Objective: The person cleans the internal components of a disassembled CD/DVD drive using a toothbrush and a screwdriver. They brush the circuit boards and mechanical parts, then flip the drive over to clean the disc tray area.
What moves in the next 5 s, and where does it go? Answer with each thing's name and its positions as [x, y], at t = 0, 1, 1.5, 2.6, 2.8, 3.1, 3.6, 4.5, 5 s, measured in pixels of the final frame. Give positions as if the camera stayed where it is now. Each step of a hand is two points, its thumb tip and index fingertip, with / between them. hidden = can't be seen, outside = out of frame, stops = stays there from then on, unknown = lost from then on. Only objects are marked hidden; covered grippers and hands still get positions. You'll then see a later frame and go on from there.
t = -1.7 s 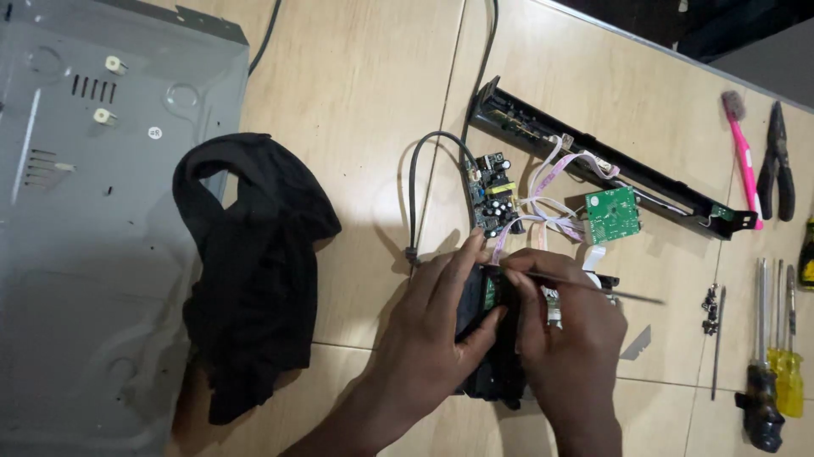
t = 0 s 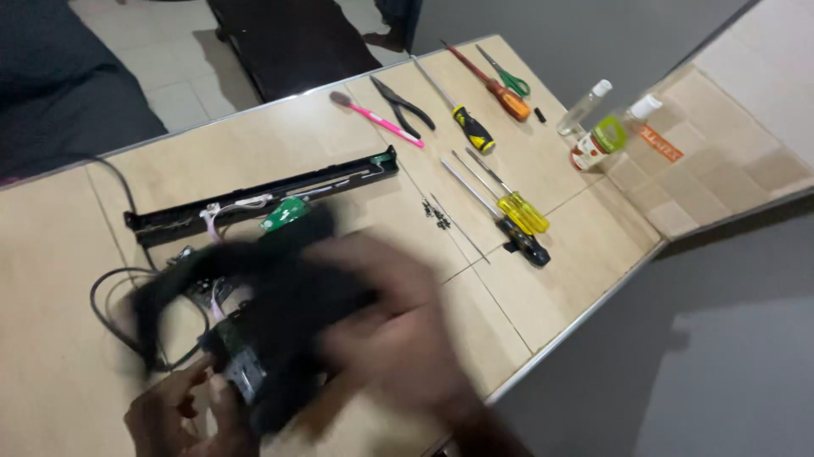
black cloth: [273, 305] [545, 193] stops
thin metal screwdriver shaft: hidden hidden [213, 292] [206, 313] [232, 276] [239, 286] [230, 308] [216, 316] [266, 272]
left hand: [214, 380]/[206, 353] [246, 355]/[209, 333] [230, 362]/[170, 344] [212, 362]/[166, 348] [217, 356]/[172, 348] [211, 359]/[178, 340] [215, 356]/[179, 339] [218, 359]/[179, 340] [217, 359]/[173, 343]
right hand: [337, 331]/[313, 259] [392, 253]/[368, 272] [197, 326]/[192, 322] [188, 330]/[178, 336] [202, 315]/[205, 311] [208, 316]/[209, 314] [200, 323]/[197, 326] [192, 328]/[185, 336] [231, 296]/[232, 293]

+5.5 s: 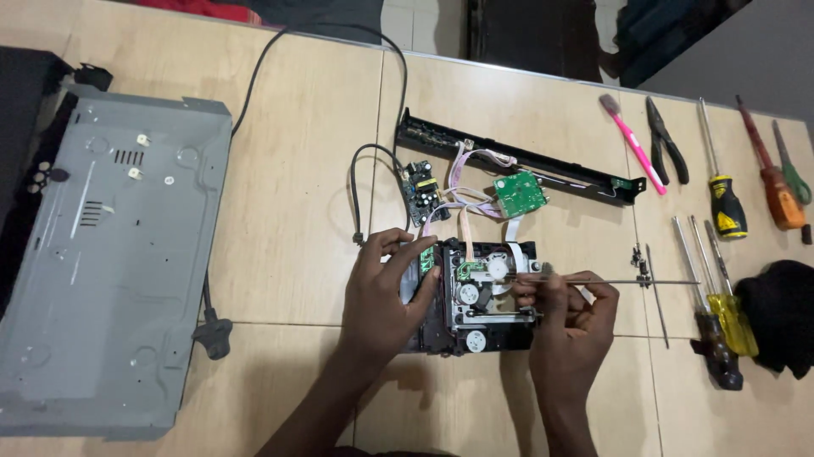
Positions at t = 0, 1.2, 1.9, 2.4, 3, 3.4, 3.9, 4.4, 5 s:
thin metal screwdriver shaft: [603, 282] [554, 257] [543, 258] [543, 252] [539, 250] [532, 246] [536, 247] stops
left hand: [433, 270]/[431, 236] [460, 280]/[464, 261] [463, 288]/[462, 247] stops
right hand: [553, 276]/[567, 278] [503, 249]/[491, 251] [494, 254]/[488, 252] [494, 255]/[489, 253] [494, 255]/[492, 253] [491, 255]/[489, 251] [494, 256]/[492, 253] [491, 256]/[490, 251] [491, 241]/[483, 239]

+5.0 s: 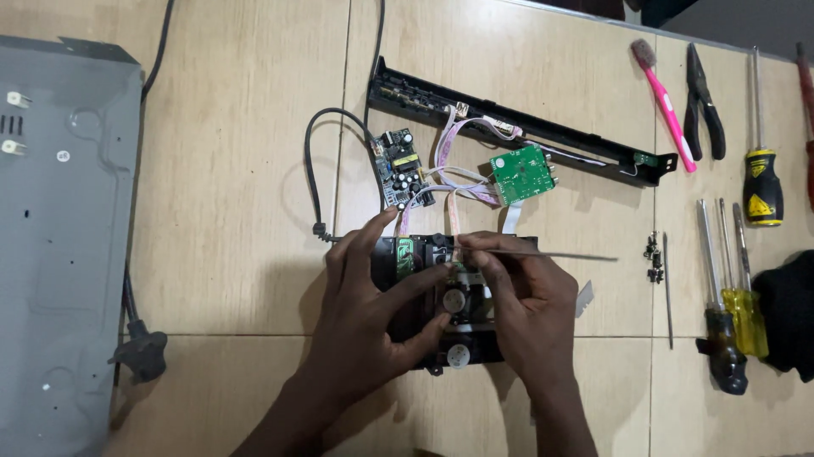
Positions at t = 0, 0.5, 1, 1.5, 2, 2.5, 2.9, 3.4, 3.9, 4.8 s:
thin metal screwdriver shaft: [539, 254] [533, 233] [525, 252] [510, 256] [505, 260] [560, 246] [545, 250] [527, 251] [597, 307] [543, 422]
left hand: [447, 311]/[446, 267] [445, 314]/[433, 255] [440, 312]/[439, 274] [441, 308]/[441, 272] [438, 312]/[437, 271] [443, 311]/[439, 273] [441, 311]/[440, 273] [442, 314]/[440, 277] [444, 325]/[449, 288] [313, 424]/outside
right hand: [482, 252]/[472, 246] [484, 251]/[478, 250] [482, 258]/[472, 256] [478, 259]/[466, 257] [473, 260]/[460, 258] [499, 253]/[493, 252] [498, 256]/[486, 256] [490, 258]/[481, 257] [547, 293]/[540, 286] [530, 408]/[520, 402]

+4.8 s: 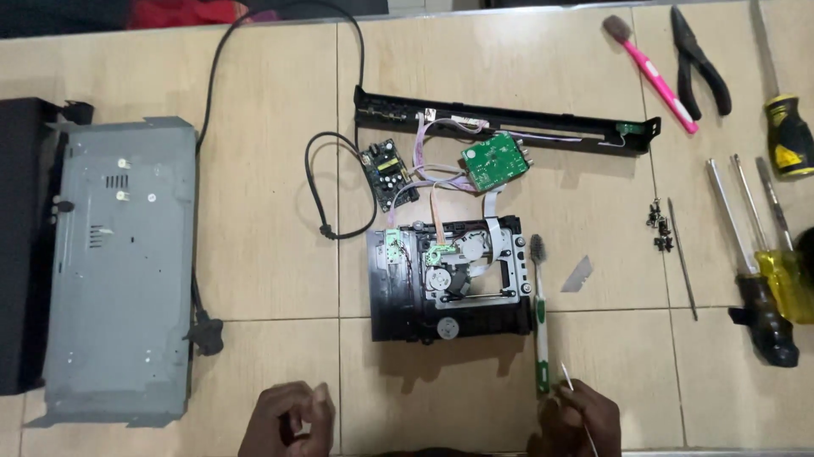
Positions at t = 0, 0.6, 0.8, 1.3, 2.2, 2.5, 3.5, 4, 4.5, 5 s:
thin metal screwdriver shaft: [580, 411] [618, 394] [637, 365] [565, 288] [557, 289] [556, 293] [550, 296] [549, 295] [553, 299] [562, 302]
left hand: [324, 386]/[310, 426] [320, 365]/[318, 406] [387, 298]/[376, 300] [470, 252]/[458, 229] [473, 260]/[468, 242] [476, 262]/[467, 241] [474, 265]/[471, 243] [472, 268]/[471, 243] [476, 267]/[471, 239] [476, 263]/[465, 245]
right hand: [564, 397]/[554, 392] [601, 377]/[590, 365] [619, 338]/[607, 316] [521, 257]/[505, 252] [519, 259]/[508, 260] [518, 261]/[507, 261] [511, 262]/[505, 259] [510, 261]/[507, 263] [516, 263]/[511, 267] [528, 266]/[522, 267]

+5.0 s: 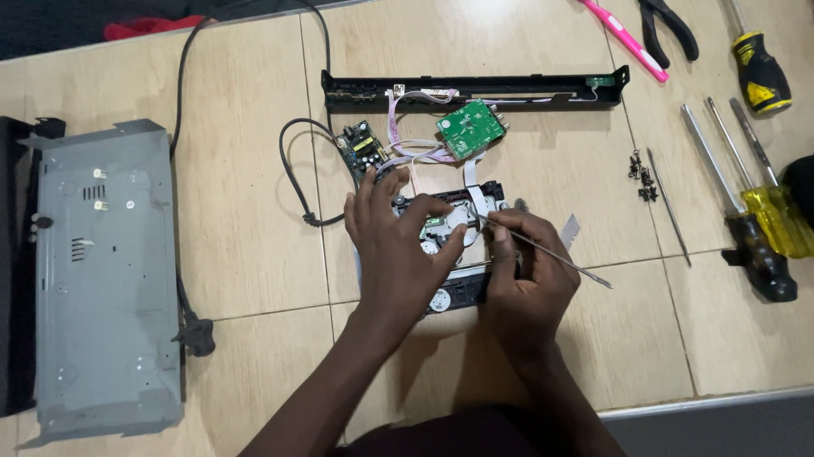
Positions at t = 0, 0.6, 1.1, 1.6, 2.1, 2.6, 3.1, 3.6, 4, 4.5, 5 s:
thin metal screwdriver shaft: [544, 251] [586, 250] [582, 250] [581, 250] [581, 250] [580, 250] [579, 252] [573, 252] stops
right hand: [507, 221]/[501, 223] [533, 227]/[535, 224] [532, 228]/[536, 223] [532, 227]/[534, 224] [530, 227]/[532, 225] [530, 228]/[532, 226] [527, 228]/[530, 226] [523, 228]/[526, 227] [524, 229]/[527, 229] [525, 231]/[529, 229] [520, 230]/[519, 224]

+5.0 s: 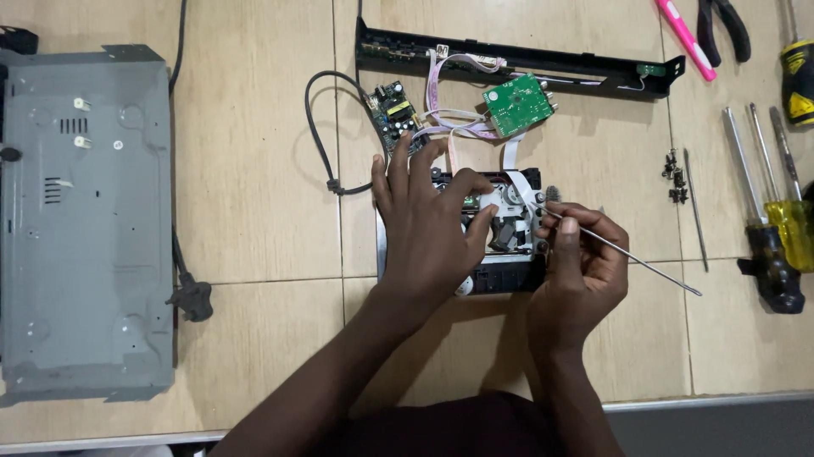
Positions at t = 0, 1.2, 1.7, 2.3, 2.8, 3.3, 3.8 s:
thin metal screwdriver shaft: [621, 250] [638, 262] stops
left hand: [486, 210]/[484, 190] [491, 215]/[492, 191] [502, 215]/[491, 194] [508, 213]/[486, 194] [509, 214]/[492, 194] [511, 218]/[494, 187] [501, 219]/[501, 190]
right hand: [570, 221]/[569, 215] [592, 231]/[597, 226] [588, 232]/[590, 228] stops

